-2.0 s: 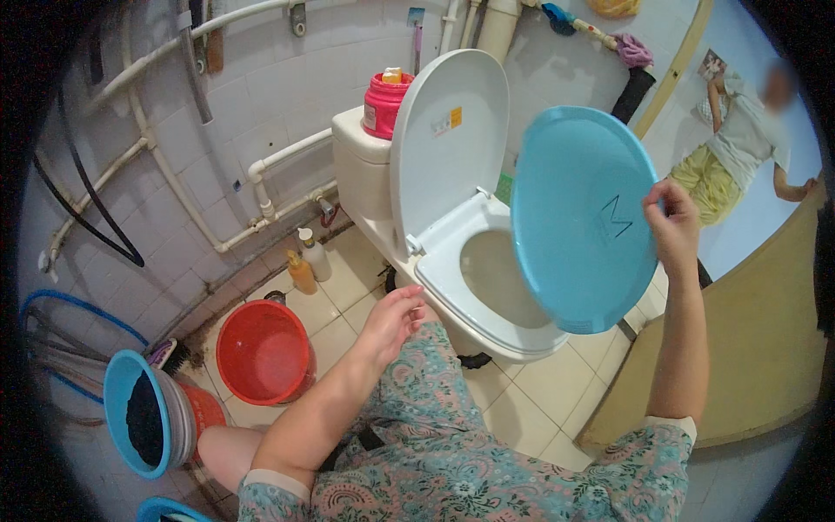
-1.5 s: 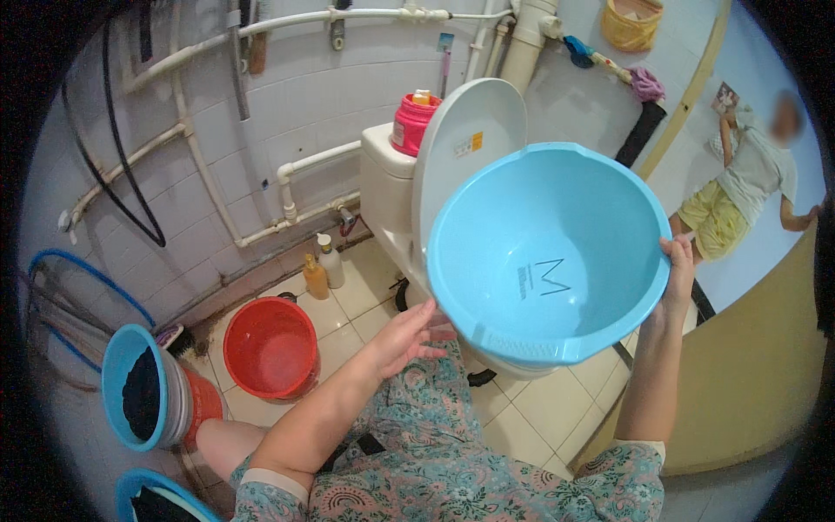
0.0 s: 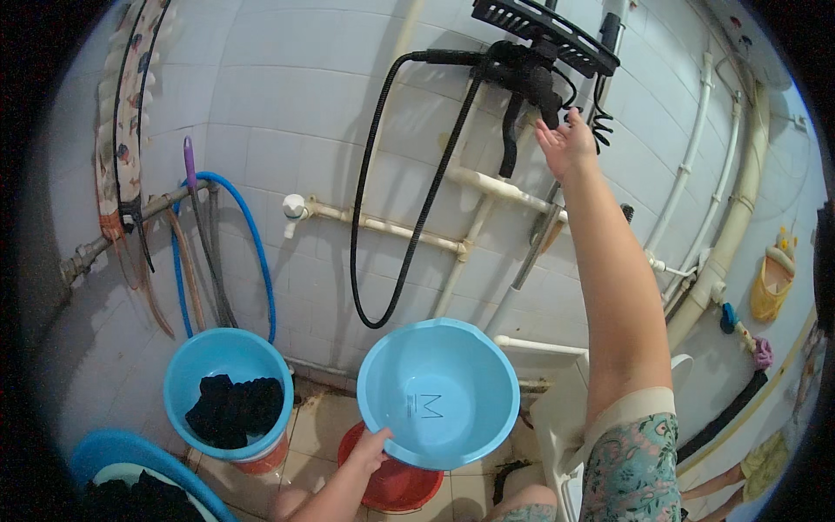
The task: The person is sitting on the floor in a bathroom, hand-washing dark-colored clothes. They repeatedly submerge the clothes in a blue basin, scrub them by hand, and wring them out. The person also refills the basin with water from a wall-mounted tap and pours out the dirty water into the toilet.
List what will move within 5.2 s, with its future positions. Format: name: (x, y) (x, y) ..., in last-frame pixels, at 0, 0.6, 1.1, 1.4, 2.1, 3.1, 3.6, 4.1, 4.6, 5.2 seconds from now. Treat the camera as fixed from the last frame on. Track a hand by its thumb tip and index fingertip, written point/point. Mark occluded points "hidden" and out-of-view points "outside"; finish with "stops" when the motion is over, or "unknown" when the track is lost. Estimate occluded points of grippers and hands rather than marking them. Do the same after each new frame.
light blue basin marked M: (438, 393) (430, 391) (438, 408) (412, 386) (429, 384) (425, 392) (429, 386) (434, 429) (592, 486) (686, 509)
shower tap lever: (547, 107) (548, 85) stops
left hand: (392, 434)/(388, 422) (392, 430)/(382, 419) (391, 437)/(387, 423) (360, 408)/(349, 389) (390, 430)/(390, 423) (393, 431)/(387, 423) (380, 420)/(378, 409) (373, 444)/(367, 434) (533, 504)/(525, 495) (556, 494)/(542, 474)
right hand: (575, 106)/(556, 124) (508, 316)/(517, 303) (487, 440)/(486, 436) (459, 434)/(457, 426) (501, 384)/(507, 366) (518, 310)/(537, 284) (486, 420)/(482, 419) (491, 470)/(491, 455) (646, 521)/(648, 498) outside/(710, 512)

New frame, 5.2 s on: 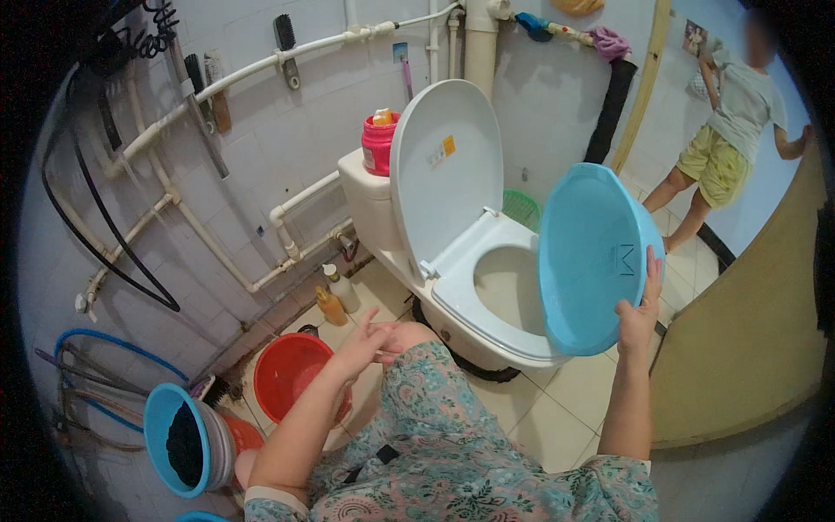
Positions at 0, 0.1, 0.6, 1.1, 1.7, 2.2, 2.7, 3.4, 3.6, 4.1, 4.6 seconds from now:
light blue basin marked M: (598, 260) (602, 256) (605, 187) (331, 78) (283, 360) (282, 371) (268, 341) stops
left hand: (389, 326)/(375, 309) (378, 326)/(363, 310) (358, 339)/(352, 324) (257, 317)/(275, 298) (264, 408)/(258, 402) (266, 439)/(271, 423) (278, 419)/(294, 406) (281, 391)/(289, 375) (301, 397)/(311, 390) (383, 419)/(380, 413) (344, 399)/(339, 390)
right hand: (625, 302)/(644, 252) (622, 302)/(636, 256) (627, 278)/(645, 237) (422, 166)/(458, 89) (338, 360)/(337, 342) (333, 355)/(344, 359) (336, 370)/(331, 386) (322, 337)/(320, 350) (323, 343)/(321, 353) (359, 379)/(361, 385) (354, 365)/(353, 367)

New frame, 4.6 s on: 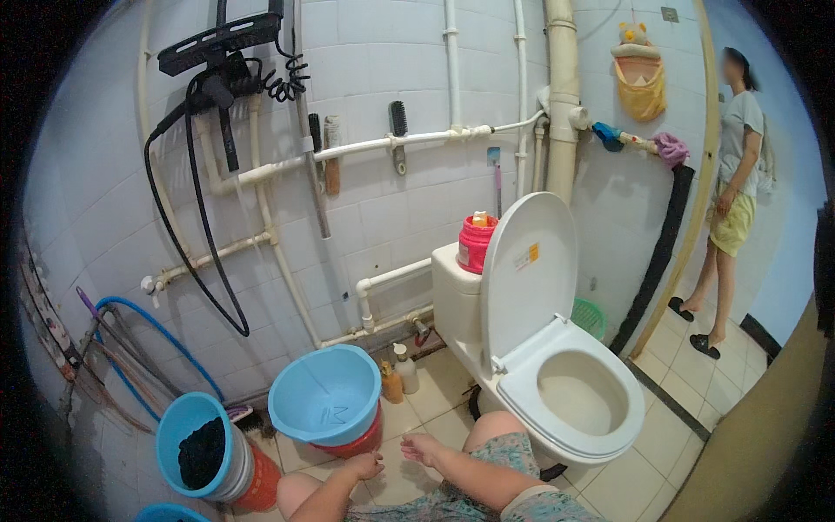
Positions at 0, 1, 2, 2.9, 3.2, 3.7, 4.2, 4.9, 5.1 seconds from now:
left hand: (383, 467)/(380, 458) (360, 480)/(357, 476) (362, 479)/(358, 473) (363, 478)/(358, 472) (364, 479)/(361, 474) (363, 479)/(360, 474) (358, 464)/(364, 457) stops
right hand: (403, 438)/(401, 441) (430, 477)/(428, 468) (426, 475)/(427, 466) (433, 471)/(424, 465) (438, 466)/(419, 460) (440, 466)/(422, 459) (440, 466)/(428, 463) stops

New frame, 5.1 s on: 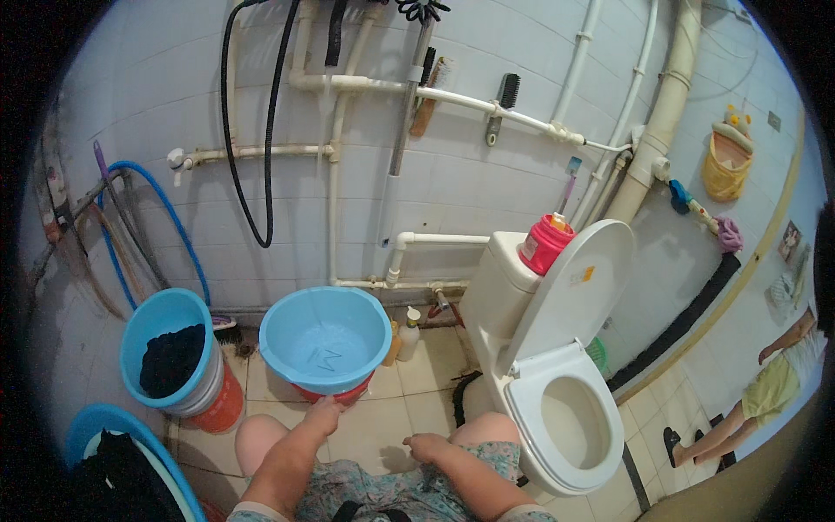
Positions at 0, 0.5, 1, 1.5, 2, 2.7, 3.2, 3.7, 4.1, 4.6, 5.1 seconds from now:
black garment with white tag: (121, 482) (121, 482) (121, 482) (121, 482) (121, 482) (121, 482) (117, 495) hidden hidden (324, 338) (299, 294)
left hand: (333, 417)/(342, 411) (335, 419)/(347, 413) (337, 423)/(345, 418) (325, 388)/(328, 361) (277, 373)/(272, 350) (132, 428)/(120, 383) (145, 510)/(122, 474) unknown
right hand: (415, 453)/(406, 442) (414, 452)/(406, 444) (413, 453)/(406, 445) (374, 395)/(370, 369) (377, 385)/(374, 361) (382, 363)/(378, 358) (319, 372)/(314, 367) (318, 393)/(311, 387) (285, 425)/(271, 389) (363, 345)/(331, 341) (336, 338)/(344, 327)

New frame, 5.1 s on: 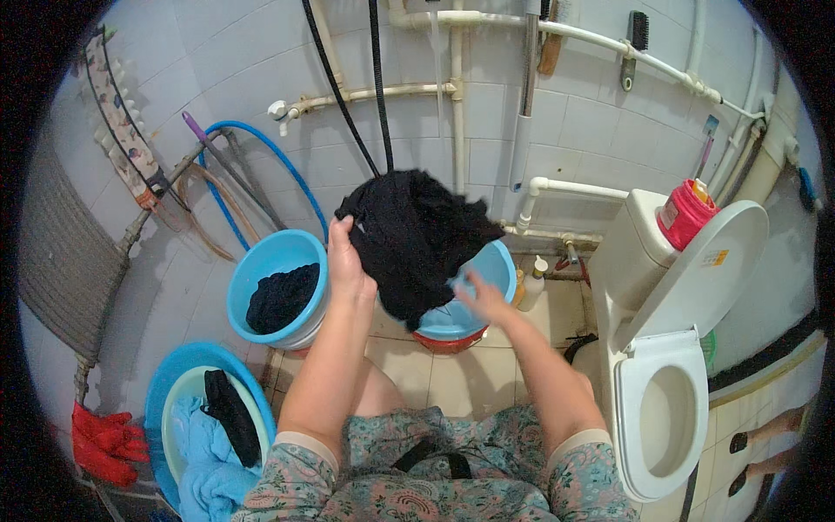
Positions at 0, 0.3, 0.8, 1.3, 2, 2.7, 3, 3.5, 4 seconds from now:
light blue basin marked M: (476, 281) (450, 284) (448, 285) (447, 285) (445, 281) (444, 283) (448, 277) stops
black garment with white tag: (417, 241) (394, 273) (440, 267) (450, 276) stops
left hand: (346, 218)/(359, 210) (365, 238)/(371, 233) (402, 257)/(405, 258) (386, 287)/(373, 286) (370, 284)/(380, 284) (378, 286)/(377, 288) (399, 250)/(401, 251) (428, 195)/(434, 197) (448, 184)/(443, 196)
right hand: (456, 286)/(465, 274) (460, 337)/(462, 330) (468, 339)/(463, 334) (493, 305)/(506, 288) (508, 280)/(504, 283) (501, 283)/(498, 283) (496, 276)/(493, 274) (502, 266)/(496, 263) (501, 262)/(494, 259)

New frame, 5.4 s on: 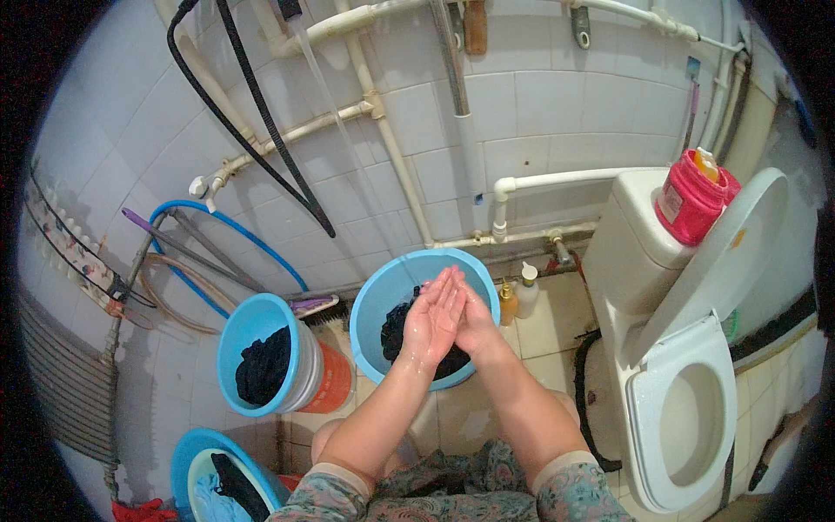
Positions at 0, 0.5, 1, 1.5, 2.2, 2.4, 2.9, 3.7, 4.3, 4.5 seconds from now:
left hand: (439, 289)/(453, 272) (443, 240)/(459, 241) (478, 232)/(473, 235) (481, 263)/(477, 255) (466, 327)/(463, 311) (445, 331)/(444, 312) (362, 306)/(366, 304) (398, 294)/(415, 283) (387, 283)/(406, 276) (375, 279)/(403, 268)
right hand: (461, 276)/(437, 280) (477, 281)/(437, 294) (460, 299)/(421, 305) (457, 294)/(451, 291) (469, 303)/(445, 305) (468, 299)/(451, 303) (387, 224)/(387, 234) (360, 228)/(360, 227) (419, 215)/(410, 213) (421, 209)/(411, 206)

